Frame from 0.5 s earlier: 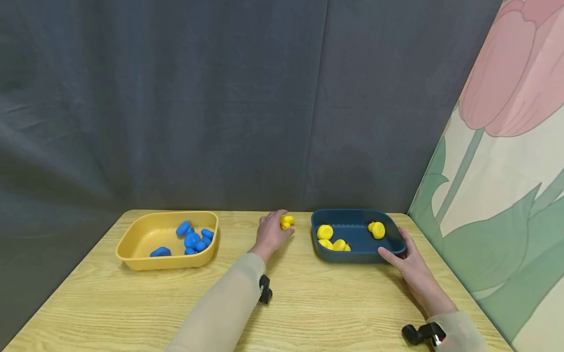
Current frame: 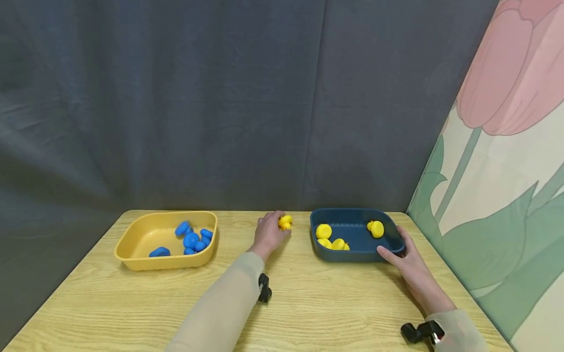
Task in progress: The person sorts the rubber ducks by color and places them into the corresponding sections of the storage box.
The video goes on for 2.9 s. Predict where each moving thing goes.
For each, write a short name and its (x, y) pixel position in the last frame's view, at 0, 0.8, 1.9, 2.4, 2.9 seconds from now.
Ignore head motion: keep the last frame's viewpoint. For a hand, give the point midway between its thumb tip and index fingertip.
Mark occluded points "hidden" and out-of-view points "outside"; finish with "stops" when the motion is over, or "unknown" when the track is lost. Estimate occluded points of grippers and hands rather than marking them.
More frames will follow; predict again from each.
yellow rubber duck: (285, 222) (286, 223) (300, 212) (324, 218) (333, 236)
left hand: (293, 223) (293, 225) (308, 215) (332, 221) (334, 225)

